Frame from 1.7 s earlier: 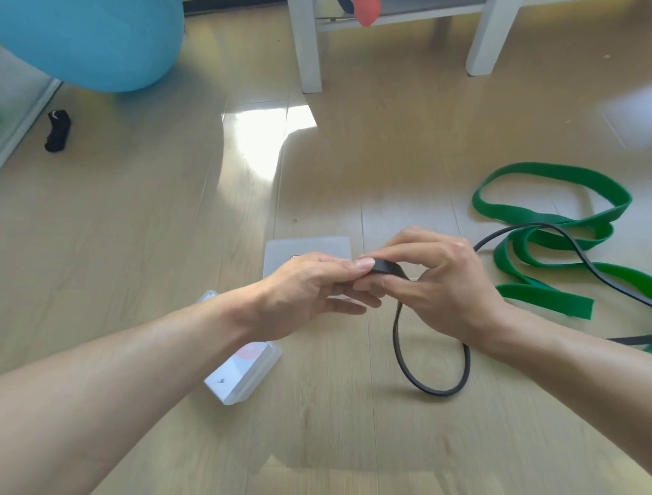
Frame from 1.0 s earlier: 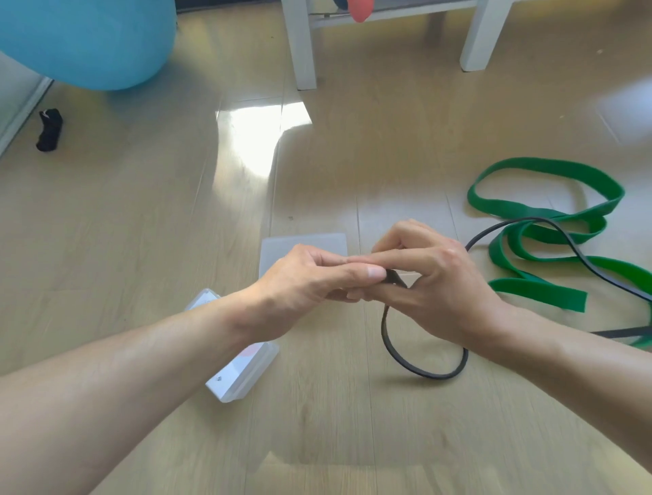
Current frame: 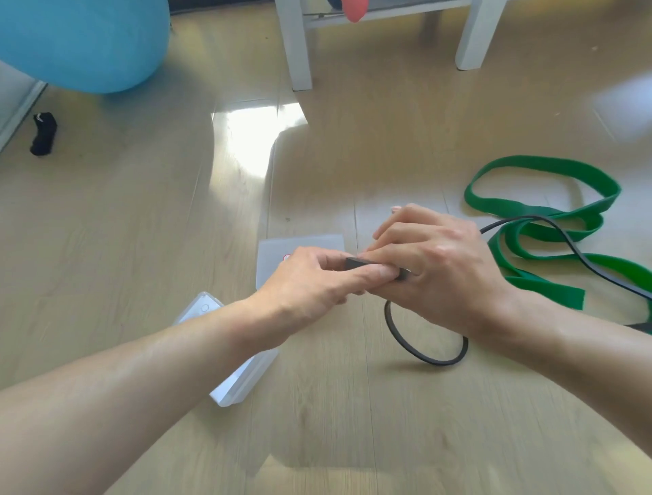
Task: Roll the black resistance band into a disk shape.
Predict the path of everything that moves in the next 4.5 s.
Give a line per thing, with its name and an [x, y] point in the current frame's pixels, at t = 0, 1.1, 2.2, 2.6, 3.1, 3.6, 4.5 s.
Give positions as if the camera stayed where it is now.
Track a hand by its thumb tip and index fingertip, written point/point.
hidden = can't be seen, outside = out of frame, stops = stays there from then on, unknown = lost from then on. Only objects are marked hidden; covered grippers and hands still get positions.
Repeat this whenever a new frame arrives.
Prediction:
black resistance band: [359, 263] [374, 258] [348, 299] [360, 276] [369, 293] [375, 249] [372, 271]
left hand: [392, 268]/[390, 275] [364, 249]/[382, 256] [356, 285]/[359, 285] [359, 260]/[364, 270] [369, 288]/[364, 277] [363, 254]/[357, 249] [370, 284]/[365, 265]
right hand: [355, 260]/[366, 263] [360, 270]/[357, 252] [379, 264]/[380, 260] [378, 276]/[392, 272] [371, 281]/[363, 268] [393, 254]/[395, 229] [381, 274]/[393, 256]

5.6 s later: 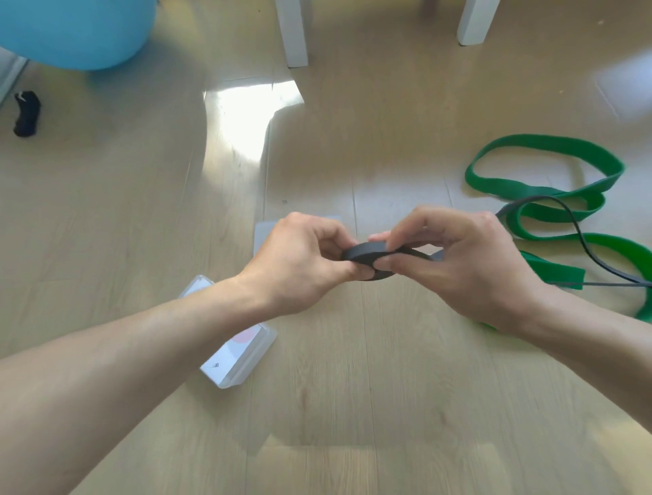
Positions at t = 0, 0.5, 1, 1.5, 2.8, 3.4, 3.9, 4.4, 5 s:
black resistance band: [370, 256] [356, 273] [368, 246] [357, 258] [378, 300] [376, 274] [378, 273] [367, 298] [366, 277]
left hand: [368, 274]/[359, 266] [379, 288]/[368, 272] [360, 269]/[349, 255] [374, 276]/[370, 247] [393, 294]/[378, 292] [386, 269]/[378, 262] [368, 268]/[361, 263] [374, 284]/[365, 281] [356, 256]/[353, 257]
right hand: [383, 262]/[393, 256] [371, 277]/[365, 280] [392, 260]/[414, 245] [383, 248]/[371, 229] [376, 273]/[366, 265] [397, 252]/[387, 234] [409, 257]/[399, 233] [398, 277]/[399, 268] [396, 271]/[409, 260]

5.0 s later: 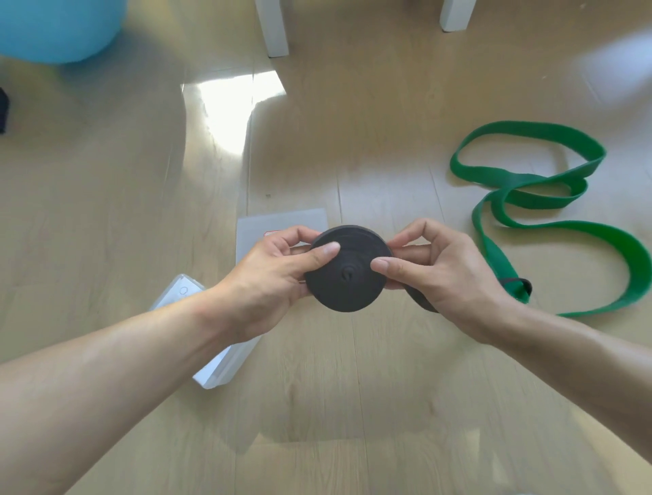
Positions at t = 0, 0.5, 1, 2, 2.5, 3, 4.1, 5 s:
black resistance band: [346, 270] [365, 312] [368, 269] [353, 310] [358, 280] [354, 307] [346, 340] [339, 292]
left hand: [335, 249]/[332, 250] [365, 304]/[356, 300] [357, 271]/[356, 267] [364, 296]/[358, 300] [346, 268]/[347, 267] [360, 276]/[344, 287] [354, 294]/[351, 307] [321, 251]/[342, 261]
right hand: [377, 263]/[390, 251] [361, 289]/[340, 276] [388, 257]/[386, 241] [368, 288]/[376, 280] [389, 259]/[383, 238] [382, 276]/[376, 257] [385, 284]/[381, 273] [370, 270]/[364, 247]

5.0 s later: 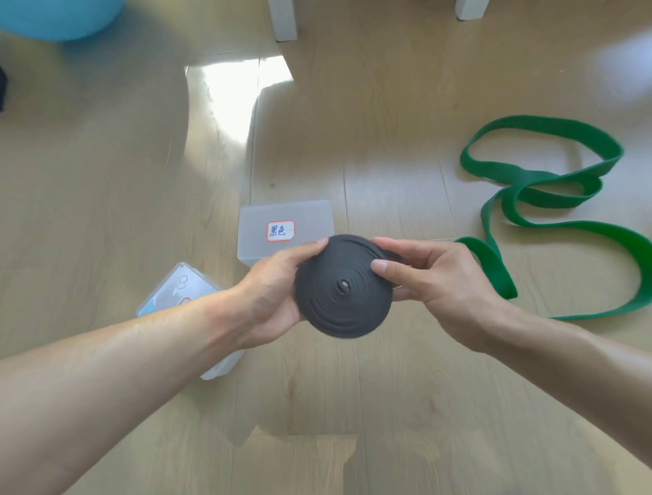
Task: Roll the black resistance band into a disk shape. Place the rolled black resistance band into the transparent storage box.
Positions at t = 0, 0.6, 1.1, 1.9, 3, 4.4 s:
black resistance band: [344, 287] [346, 313] [380, 328] [383, 297] [422, 308] [359, 277]
frosted transparent box with small label: [285, 232] [285, 232] [301, 225] [337, 246] [332, 250] [356, 257]
left hand: [327, 244]/[348, 255] [322, 250]/[332, 274] [297, 254]/[272, 195] [329, 246]/[316, 240] [294, 210]/[294, 202] [343, 189]/[349, 177]
right hand: [378, 265]/[372, 241] [346, 281]/[338, 261] [351, 294]/[345, 299] [352, 252]/[343, 223] [373, 265]/[373, 258] [375, 257]/[369, 255]

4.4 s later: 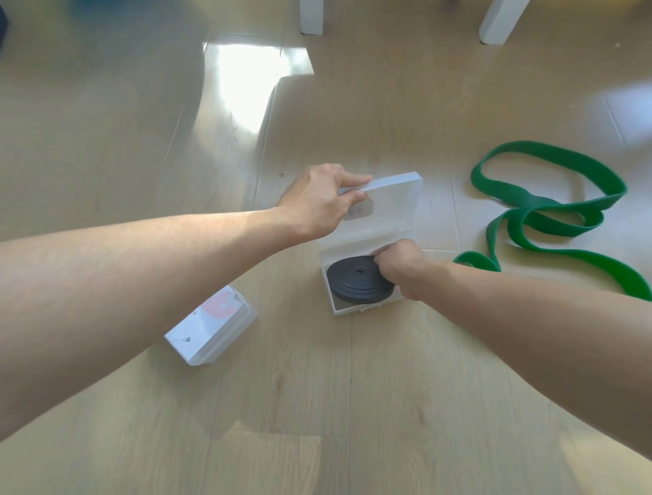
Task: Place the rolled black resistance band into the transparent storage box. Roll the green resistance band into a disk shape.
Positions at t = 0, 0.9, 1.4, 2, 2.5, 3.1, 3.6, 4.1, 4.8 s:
black resistance band: [360, 279] [358, 278] [356, 273] [267, 194] stops
frosted transparent box with small label: [367, 255] [368, 256] [371, 251] [340, 222] [266, 183] [270, 176] stops
clear box with white and pink lid insert: [207, 322] [207, 322] [207, 322] [195, 308] [322, 297] [395, 278] [385, 252] [390, 217] [397, 176]
left hand: [363, 185]/[368, 174] [357, 185]/[364, 175] [363, 191]/[365, 173] [187, 264]/[193, 246] [298, 330]/[276, 247] [365, 308]/[365, 235] [343, 292]/[328, 192] [361, 268]/[341, 207] [363, 230]/[341, 212]
right hand: [381, 260]/[373, 257] [356, 301]/[367, 266] [349, 296]/[359, 249] [368, 248]/[367, 243] [307, 206]/[295, 200] [397, 311]/[372, 242] [383, 232]/[364, 195] [438, 202]/[441, 191] [462, 300]/[452, 261]

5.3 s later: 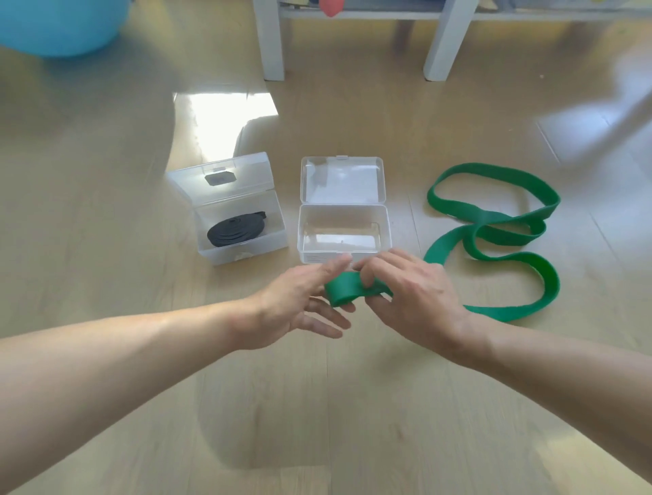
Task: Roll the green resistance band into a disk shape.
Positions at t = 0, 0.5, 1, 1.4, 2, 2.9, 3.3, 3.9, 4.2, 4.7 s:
green resistance band: [489, 233] [483, 239] [495, 242] [414, 285] [558, 216] [452, 358] [451, 357] [531, 328] [541, 330] [538, 321]
clear box with white and pink lid insert: [343, 215] [343, 215] [343, 215] [343, 215] [343, 215] [337, 208] [327, 209] [327, 199] stops
left hand: [356, 261]/[356, 286] [310, 222]/[320, 238] [314, 235]/[343, 259] [254, 177]/[282, 193] [363, 276]/[363, 286] [290, 274]/[289, 290] [298, 272]/[294, 283] [314, 258]/[323, 270] [313, 225]/[341, 248] [327, 244]/[346, 255]
right hand: [373, 289]/[372, 284] [319, 274]/[342, 249] [386, 320]/[385, 272] [442, 300]/[444, 293] [617, 117]/[599, 113] [364, 235]/[351, 235] [334, 239]/[331, 227] [305, 299]/[324, 269] [317, 272]/[341, 254] [323, 273]/[355, 248]

